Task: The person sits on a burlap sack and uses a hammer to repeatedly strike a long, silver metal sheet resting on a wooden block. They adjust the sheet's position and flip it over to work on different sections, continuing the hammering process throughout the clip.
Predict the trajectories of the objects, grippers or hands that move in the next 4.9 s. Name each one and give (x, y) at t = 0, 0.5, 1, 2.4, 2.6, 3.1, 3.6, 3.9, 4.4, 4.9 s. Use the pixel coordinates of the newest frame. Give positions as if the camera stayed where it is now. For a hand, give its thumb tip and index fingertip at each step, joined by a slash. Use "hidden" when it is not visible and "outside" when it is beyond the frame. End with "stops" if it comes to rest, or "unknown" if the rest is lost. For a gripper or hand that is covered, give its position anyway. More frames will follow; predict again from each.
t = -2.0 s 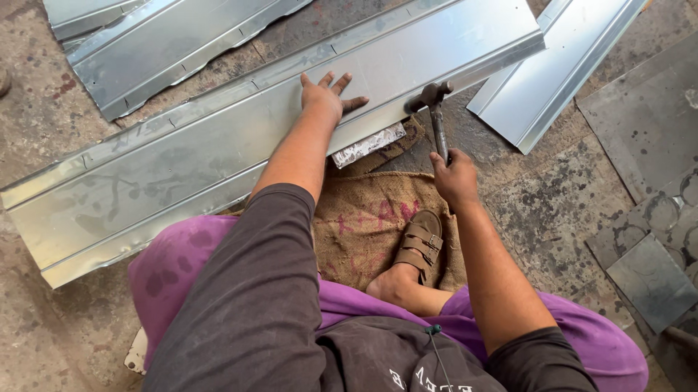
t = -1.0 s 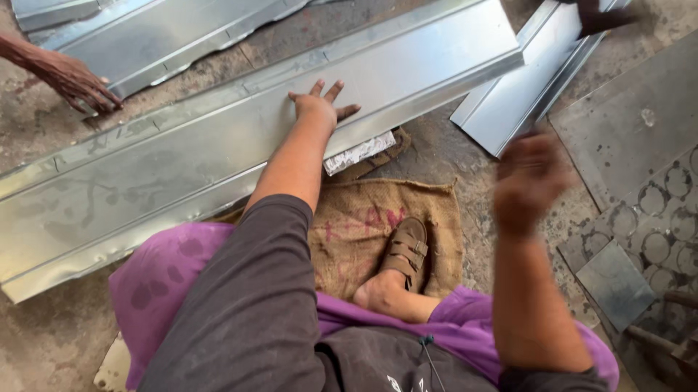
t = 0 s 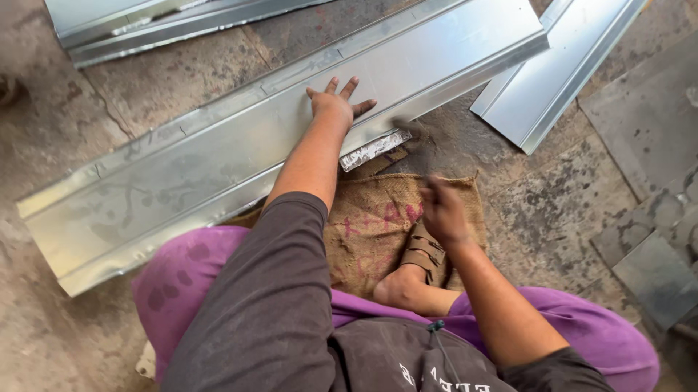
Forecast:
long silver metal sheet: (300, 131) (312, 125) (315, 120) (321, 115) (322, 112) (315, 115) (309, 119) (305, 123) (288, 130) (309, 85)
dark metal hammer: (421, 163) (619, 202) (637, 162) (455, 142) (516, 117) (445, 150) (420, 164) (414, 169) (455, 207) (425, 202)
left hand: (345, 127)/(373, 103) (339, 131)/(377, 105) (338, 150)/(379, 105) (330, 153)/(372, 104) (327, 152)/(372, 105) (328, 154)/(373, 104) (332, 155)/(376, 105) (336, 155)/(375, 107) (363, 147)/(369, 105) (332, 124)/(359, 90)
right hand: (427, 180)/(427, 178) (484, 180)/(479, 169) (510, 185)/(508, 165) (432, 170)/(434, 169) (465, 172)/(457, 167) (429, 183)/(429, 178) (418, 185)/(420, 183) (415, 188)/(416, 188) (434, 213)/(438, 221) (406, 212)/(411, 217)

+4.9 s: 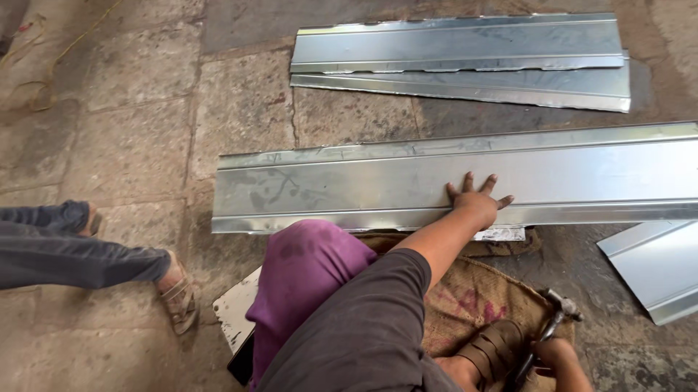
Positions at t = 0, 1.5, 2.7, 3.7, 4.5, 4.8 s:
long silver metal sheet: (469, 180) (444, 205) (472, 196) (533, 179) (582, 221) (585, 224)
dark metal hammer: (545, 332) (571, 371) stops
left hand: (475, 217)/(513, 199) (484, 237)/(523, 217) (456, 234)/(492, 225) (476, 189)/(470, 160) (427, 260)/(422, 272) (448, 280)/(441, 286)
right hand: (518, 338)/(523, 349) (608, 258)/(636, 227) (581, 308)/(624, 285) (442, 296)/(477, 275) (438, 264)/(477, 246) (448, 266)/(477, 241)

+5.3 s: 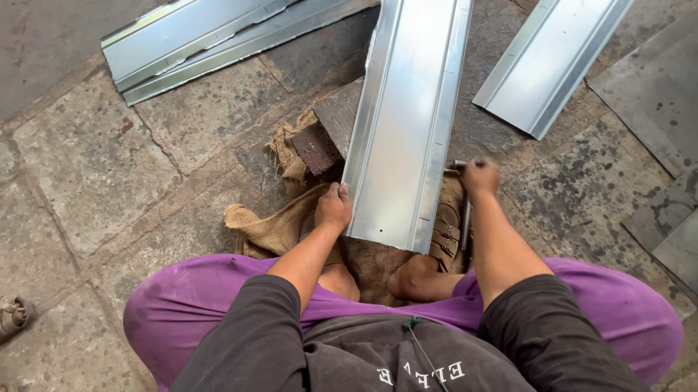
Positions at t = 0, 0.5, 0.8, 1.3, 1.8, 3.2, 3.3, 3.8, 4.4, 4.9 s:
long silver metal sheet: (414, 76) (419, 85) (419, 81) (420, 74) (423, 77) (425, 91) stops
dark metal hammer: (467, 207) (470, 195) (481, 178) (552, 137) (571, 53) (544, 92) (470, 128) (529, 101) (495, 92) (452, 72)
left hand: (344, 183)/(342, 190) (347, 181)/(345, 191) (351, 181)/(350, 188) (356, 176)/(356, 186) stops
right hand: (469, 160)/(468, 161) (457, 201)/(488, 192) (476, 173)/(479, 174) (471, 106)/(469, 95) (559, 79)/(537, 64) (502, 128)/(484, 112) (424, 142)/(424, 134) (479, 133)/(466, 125) (454, 138)/(450, 129) (441, 117)/(440, 122)

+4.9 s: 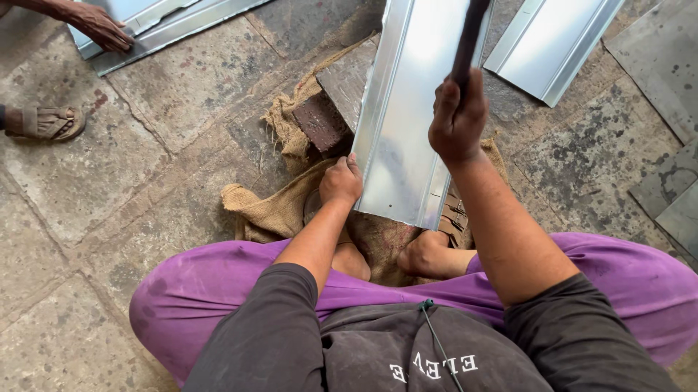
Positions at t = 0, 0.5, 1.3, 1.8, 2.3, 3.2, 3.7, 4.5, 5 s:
long silver metal sheet: (425, 60) (423, 57) (430, 37) (427, 40) (428, 60) (435, 66) (428, 64) (433, 65) (387, 57)
dark metal hammer: (469, 38) (453, 40) (385, 96) (388, 79) (391, 102) (503, 111) (478, 142) (471, 131) (471, 131)
left hand: (352, 154)/(350, 164) (349, 154)/(347, 164) (348, 154)/(346, 166) (349, 155)/(347, 164) (351, 154)/(350, 164) (337, 134)/(326, 150) (319, 125)/(306, 142) (333, 140)/(314, 134) (328, 131)/(303, 118)
right hand: (450, 89)/(447, 94) (436, 95)/(435, 99) (404, 116)/(415, 115) (407, 112)/(412, 117) (409, 131)/(417, 133) (491, 133)/(483, 151) (462, 154)/(462, 165) (428, 126)/(467, 119) (400, 100)/(451, 57)

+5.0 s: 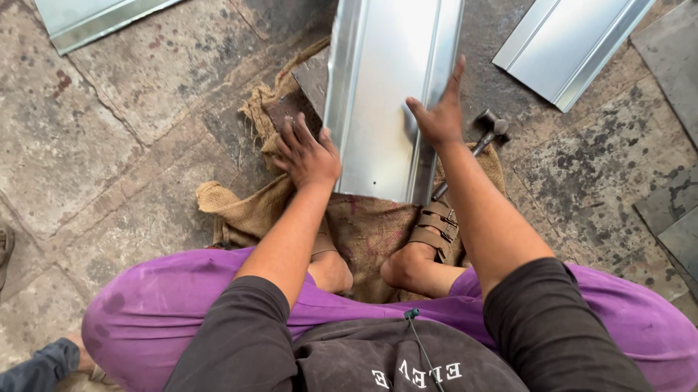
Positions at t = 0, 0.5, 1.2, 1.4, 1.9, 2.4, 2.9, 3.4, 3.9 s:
long silver metal sheet: (395, 54) (392, 26) (327, 13) (322, 8) (346, 12) (338, 28) (334, 18) (330, 9) (324, 1)
dark metal hammer: (471, 156) (471, 156) (471, 156) (471, 156) (471, 156) (471, 156) (471, 156) (482, 158) outside
left hand: (326, 131)/(299, 115) (325, 121)/(295, 111) (316, 110)/(284, 103) (316, 105)/(286, 98) (321, 88)/(294, 75) (293, 77)/(281, 75) (379, 103)/(362, 67) (377, 95)/(366, 62) (374, 93)/(362, 59)
right hand: (406, 102)/(465, 59) (404, 87)/(456, 39) (403, 45)/(408, 11) (403, 50)/(405, 15) (418, 39)/(416, 5) (403, 32)/(405, 5) (411, 43)/(420, 11) (469, 167)/(490, 162) (494, 53)/(495, 46)

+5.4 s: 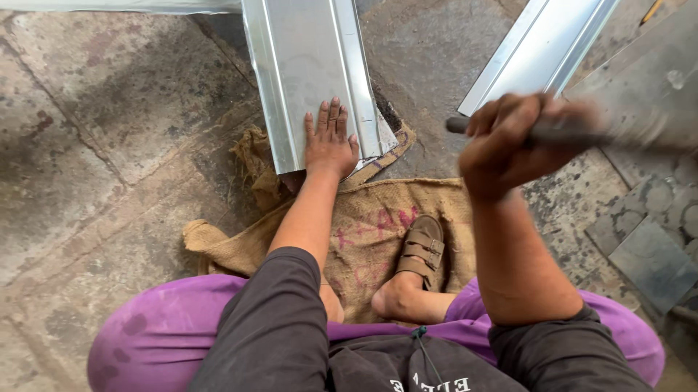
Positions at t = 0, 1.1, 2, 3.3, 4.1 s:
long silver metal sheet: (308, 49) (312, 34) (317, 57) (319, 65) (319, 41)
dark metal hammer: (605, 138) (597, 73) (418, 148) (476, 155) (403, 128)
right hand: (490, 122)/(493, 114) (511, 116)/(486, 120) (422, 168)/(417, 172) (464, 176)/(448, 168) (410, 140)/(417, 144)

